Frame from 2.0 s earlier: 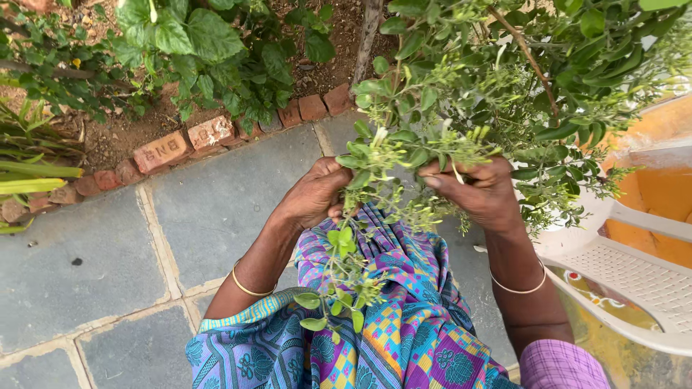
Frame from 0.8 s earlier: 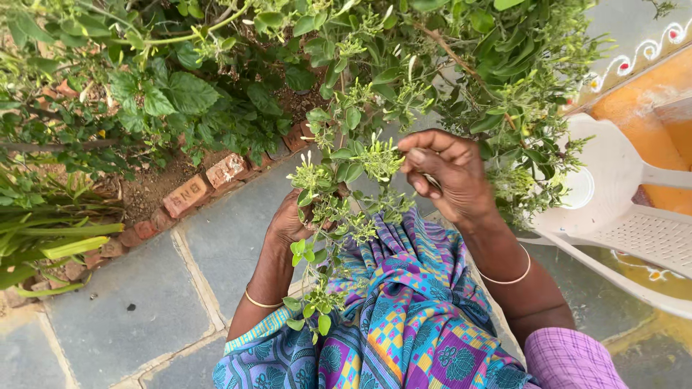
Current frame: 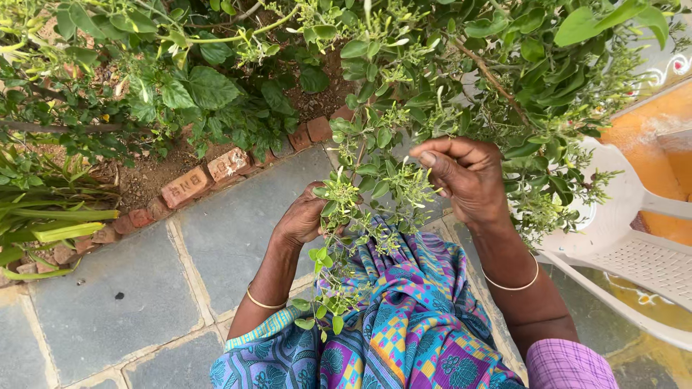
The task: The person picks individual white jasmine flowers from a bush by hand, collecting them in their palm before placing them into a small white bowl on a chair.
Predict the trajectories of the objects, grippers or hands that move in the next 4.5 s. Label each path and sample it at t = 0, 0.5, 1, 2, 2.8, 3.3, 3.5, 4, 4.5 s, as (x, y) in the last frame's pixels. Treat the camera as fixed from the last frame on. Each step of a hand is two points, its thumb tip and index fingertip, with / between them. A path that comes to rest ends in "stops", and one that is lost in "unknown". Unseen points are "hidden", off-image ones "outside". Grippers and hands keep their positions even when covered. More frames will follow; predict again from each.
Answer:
bunch of white jasmine buds: hidden hidden hidden (448, 246) (446, 194) (444, 165) (439, 162) (462, 171) (440, 159)
leafy jasmine branch: (346, 201) (343, 198) (342, 202) (339, 204) (334, 203) (340, 204) (344, 205) (343, 210) (364, 203)
left hand: (341, 200)/(351, 196) (342, 198)/(353, 199) (345, 199)/(357, 197) (340, 194)/(352, 195) (313, 196)/(326, 189) (311, 198)/(323, 192) (310, 200)/(327, 196) (317, 210)/(330, 207) (317, 209)/(338, 200)
right hand: (420, 160)/(415, 152) (474, 167)/(464, 165) (429, 164)/(425, 158) (446, 218)/(431, 227) (433, 129)/(432, 129) (413, 152)/(422, 150) (408, 148)/(414, 138) (466, 146)/(461, 146) (441, 130)/(439, 127)

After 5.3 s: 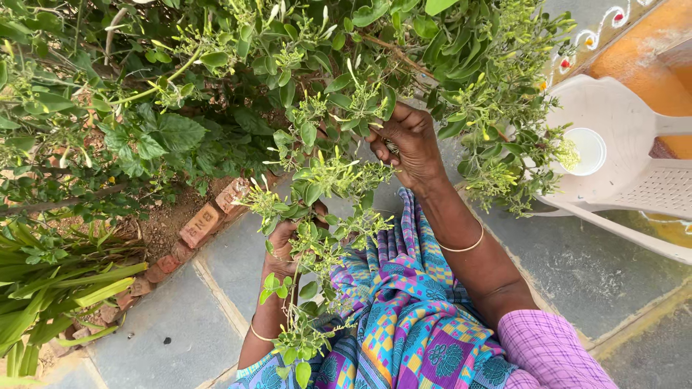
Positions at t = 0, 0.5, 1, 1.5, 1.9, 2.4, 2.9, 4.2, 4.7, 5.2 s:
bunch of white jasmine buds: (391, 147) (409, 153) hidden hidden hidden hidden hidden (266, 209) (299, 223) (279, 217)
leafy jasmine branch: (303, 214) (301, 211) (286, 197) (260, 186) (273, 182) (273, 144) stops
left hand: (296, 223)/(319, 210) (303, 218)/(318, 207) (312, 205)/(328, 196) (311, 190)/(328, 185) (315, 182)/(333, 179) (303, 174)/(319, 168) (273, 173)/(296, 179) (264, 189)/(272, 195) (300, 204)/(310, 210) (278, 198)/(288, 202)
right hand: (377, 122)/(371, 120) (393, 127)/(393, 124) (390, 106)/(385, 94) (377, 96)/(378, 92) (353, 100)/(357, 99) (368, 133)/(368, 135) (229, 193)/(236, 190) (372, 149)/(370, 150) (337, 209)/(334, 198) (395, 197)/(396, 192)

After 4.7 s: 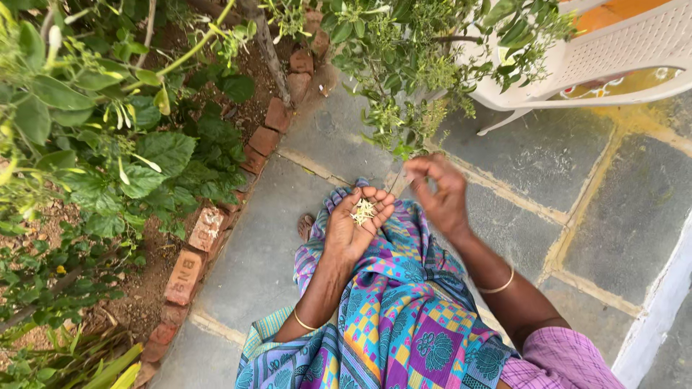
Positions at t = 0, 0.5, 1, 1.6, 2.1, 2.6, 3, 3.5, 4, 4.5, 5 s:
bunch of white jasmine buds: (363, 212) (343, 214) (337, 218) (344, 217) (387, 206) (380, 204) (367, 203) (372, 161) stops
leafy jasmine branch: (400, 110) (400, 110) (400, 110) (400, 110) (400, 110) (400, 110) (381, 116) (385, 134) (387, 142) stops
left hand: (355, 192)/(369, 193) (333, 195)/(346, 195) (326, 199)/(338, 199) (335, 198)/(348, 198) (381, 186)/(396, 187) (374, 183)/(391, 184) (361, 182)/(376, 183) (377, 133)/(386, 137) (390, 142)/(390, 150) (397, 155)/(400, 163) (394, 160)/(392, 157)
right hand: (415, 175)/(409, 165) (469, 137)/(467, 132) (427, 127)/(431, 111) (439, 138)/(439, 137) (431, 171)/(434, 165) (416, 144)/(418, 105) (421, 132)/(402, 89) (414, 138)/(391, 119) (416, 141)/(385, 129) (421, 139)/(388, 131) (412, 140)/(387, 134)

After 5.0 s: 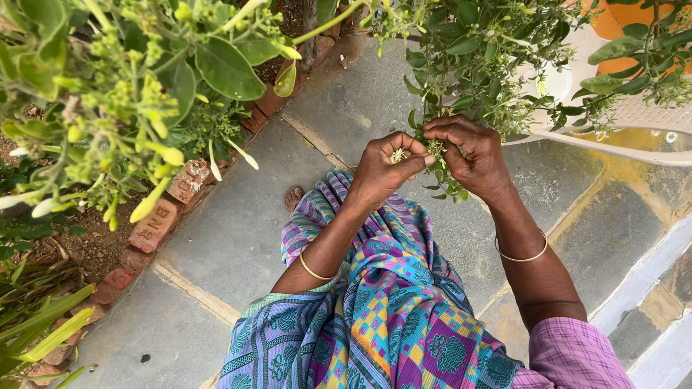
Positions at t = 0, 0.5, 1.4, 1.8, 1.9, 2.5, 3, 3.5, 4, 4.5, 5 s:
bunch of white jasmine buds: (398, 156) (401, 143) (408, 119) (391, 152) (385, 161) (380, 135) (354, 159) (356, 176) (372, 176) (390, 175) (372, 169)
leafy jasmine branch: (437, 147) (434, 150) (432, 152) (438, 150) (435, 152) (442, 132) (408, 106) (403, 122) (414, 122) (430, 115) (440, 119)
left hand: (426, 160)/(424, 157) (419, 155)/(420, 154) (421, 88)/(428, 106) (404, 131)/(409, 140) (398, 138)/(405, 143) (386, 101)/(407, 105) (361, 133)/(373, 134) (365, 148)/(372, 157) (382, 145)/(389, 155) (401, 156)/(409, 146) (389, 155)/(393, 148)
right hand: (450, 146)/(428, 133) (448, 145)/(427, 135) (444, 152)/(425, 139) (448, 153)/(427, 139) (449, 153)/(427, 137) (476, 90)/(465, 67) (432, 114)/(433, 53) (428, 125)/(420, 66) (436, 121)/(415, 64) (452, 115)/(428, 55) (457, 118)/(435, 62)

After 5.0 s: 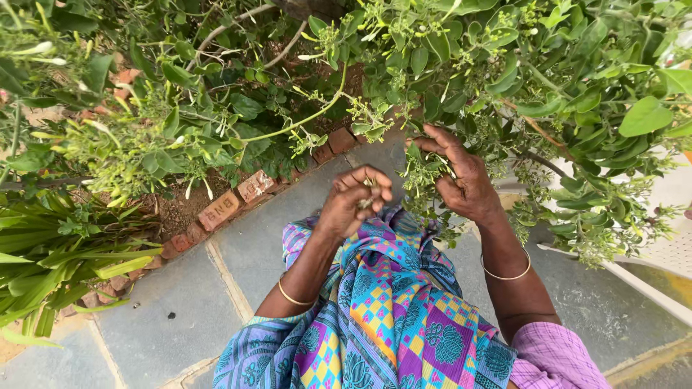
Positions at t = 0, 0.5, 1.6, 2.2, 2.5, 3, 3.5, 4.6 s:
bunch of white jasmine buds: (365, 199) (384, 178) (356, 174) (377, 195) (371, 193) (361, 194) (366, 185) (382, 165)
leafy jasmine branch: (426, 171) (431, 173) (423, 178) (424, 172) (423, 173) (417, 167) (412, 165) (418, 175)
left hand: (383, 191)/(388, 187) (412, 183)/(411, 181) (365, 151)/(367, 154) (406, 196)/(414, 191) (398, 192)/(405, 185) (390, 190)/(395, 182) (395, 182)/(390, 176) (413, 160)/(413, 159)
right hand: (448, 177)/(431, 124) (452, 178)/(436, 125) (445, 183)/(430, 132) (438, 176)/(428, 128) (430, 181)/(418, 137) (407, 173)/(413, 147) (404, 173)/(415, 146) (404, 185)/(416, 125)

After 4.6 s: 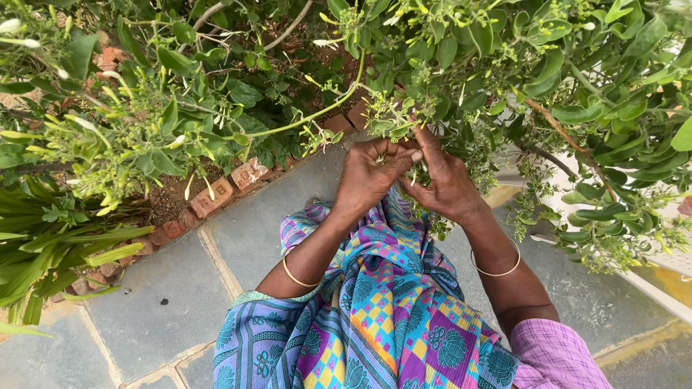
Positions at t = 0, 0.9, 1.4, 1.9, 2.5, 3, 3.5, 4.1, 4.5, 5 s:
bunch of white jasmine buds: (381, 160) (381, 174) (375, 177) (391, 211) (364, 191) (348, 160) (353, 165) (360, 172) (365, 177) (462, 172)
leafy jasmine branch: (417, 171) (419, 179) (415, 179) (402, 167) (409, 177) (396, 156) (393, 154) (391, 156) hidden hidden
left hand: (413, 156)/(412, 154) (413, 179)/(415, 173) (405, 176)/(401, 175) (405, 188)/(414, 190) (379, 175)/(390, 168) (349, 134)/(365, 125) (361, 137)/(371, 124) (381, 137)/(377, 135) (372, 152)/(381, 150) (480, 153)/(497, 152)
right hand: (402, 181)/(416, 120) (431, 176)/(427, 121) (430, 181)/(418, 125) (429, 178)/(427, 137) (426, 180)/(413, 125) (396, 137)/(384, 110) (404, 139)/(385, 115) (399, 139)/(381, 114) (389, 166)/(389, 140) (384, 210)/(388, 179)

